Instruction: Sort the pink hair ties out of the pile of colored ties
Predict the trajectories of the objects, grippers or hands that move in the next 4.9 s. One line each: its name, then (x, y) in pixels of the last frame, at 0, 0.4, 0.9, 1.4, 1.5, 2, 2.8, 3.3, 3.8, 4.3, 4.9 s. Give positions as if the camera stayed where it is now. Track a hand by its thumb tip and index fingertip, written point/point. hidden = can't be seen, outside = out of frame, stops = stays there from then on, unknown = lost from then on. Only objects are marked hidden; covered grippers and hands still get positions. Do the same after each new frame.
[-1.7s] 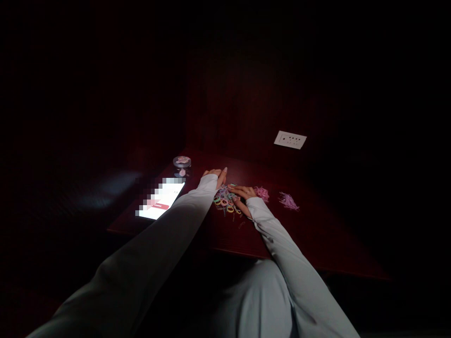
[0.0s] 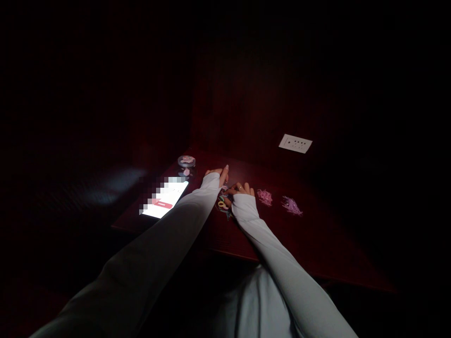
small pinkish-purple hair tie: hidden hidden (241, 190) (241, 192) (241, 192) (240, 195) (245, 190) (241, 192) (243, 191) (248, 189) (289, 199)
left hand: (225, 166)/(226, 182) (227, 165)/(228, 182) (241, 181)/(240, 188) (243, 189)/(243, 192) (243, 189)/(243, 191) (243, 189)/(240, 195) (245, 180)/(234, 188) (244, 183)/(235, 192) (244, 183)/(236, 192) (242, 179)/(232, 188) (242, 183)/(231, 189)
right hand: (220, 194)/(223, 194) (227, 189)/(228, 192) (240, 187)/(240, 190) (239, 189)/(238, 193) (238, 190)/(237, 194) (236, 193)/(237, 197) (245, 187)/(239, 197) (239, 190)/(237, 191) (241, 189)/(240, 197) (248, 187)/(246, 195) (293, 196)/(290, 200)

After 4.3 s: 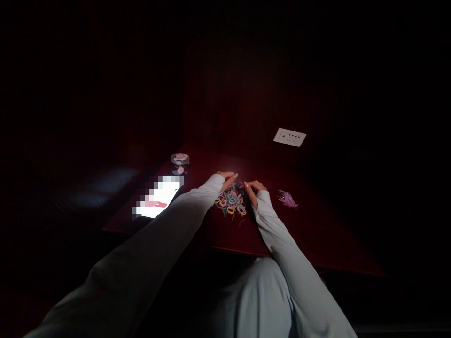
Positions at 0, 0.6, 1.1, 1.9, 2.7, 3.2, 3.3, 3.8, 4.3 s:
small pinkish-purple hair tie: (245, 184) (285, 193) hidden hidden hidden hidden hidden hidden hidden
right hand: (244, 181)/(242, 190) (289, 190)/(286, 194) (299, 196)/(297, 200) (310, 192)/(301, 196) (238, 182)/(238, 195) (234, 186)/(234, 195) (235, 186)/(234, 195) (243, 185)/(240, 194) (242, 186)/(241, 192)

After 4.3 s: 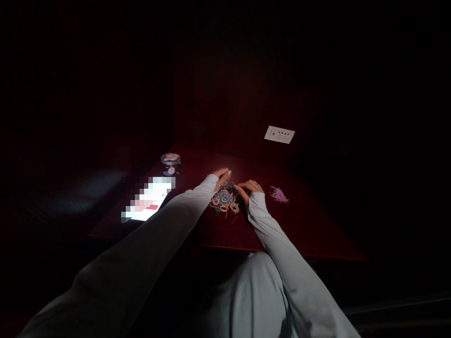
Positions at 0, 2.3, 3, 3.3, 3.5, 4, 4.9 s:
right hand: (234, 184)/(234, 189) (226, 185)/(224, 188) (233, 185)/(231, 189) (233, 187)/(232, 189) (233, 186)/(231, 189) (231, 187)/(230, 188) (235, 185)/(235, 190)

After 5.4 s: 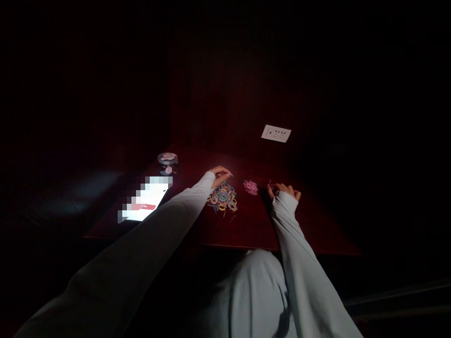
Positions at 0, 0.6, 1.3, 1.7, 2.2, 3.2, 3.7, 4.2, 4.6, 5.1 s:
small pinkish-purple hair tie: (268, 184) (277, 192) hidden hidden hidden hidden hidden hidden hidden hidden
left hand: (232, 172)/(230, 176) (214, 157)/(216, 163) (218, 162)/(219, 169) (226, 175)/(224, 181) (225, 173)/(226, 181) (227, 176)/(229, 176) (236, 190)/(236, 179) (229, 181)/(231, 181) stops
right hand: (269, 185)/(269, 189) (280, 187)/(281, 194) (220, 185)/(217, 185) (219, 199)/(219, 191) (233, 185)/(233, 184) (236, 180)/(235, 179) (230, 187)/(230, 183) (230, 185)/(231, 186) (239, 178)/(237, 182) (238, 179)/(238, 183)

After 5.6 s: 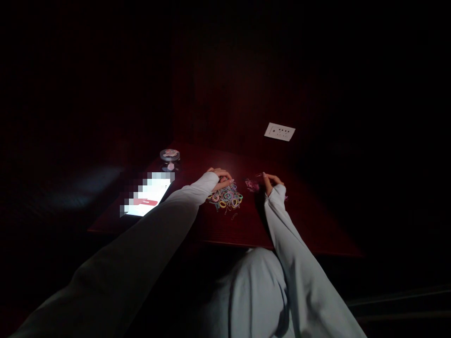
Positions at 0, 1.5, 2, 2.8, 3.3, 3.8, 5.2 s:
left hand: (231, 181)/(229, 183) (226, 182)/(229, 182) (223, 177)/(225, 177) (222, 177)/(224, 177) (220, 173)/(223, 174) (228, 189)/(228, 180) (225, 178)/(227, 178)

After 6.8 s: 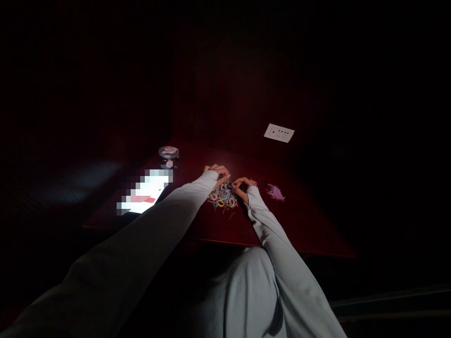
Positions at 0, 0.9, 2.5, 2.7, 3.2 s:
small pink hair tie: (233, 184) (258, 180) hidden hidden hidden
left hand: (229, 175)/(227, 179) (228, 175)/(227, 178) (229, 185)/(226, 177) (229, 193)/(229, 181) (224, 181)/(224, 181)
right hand: (231, 185)/(233, 185) (257, 178)/(256, 184) unknown

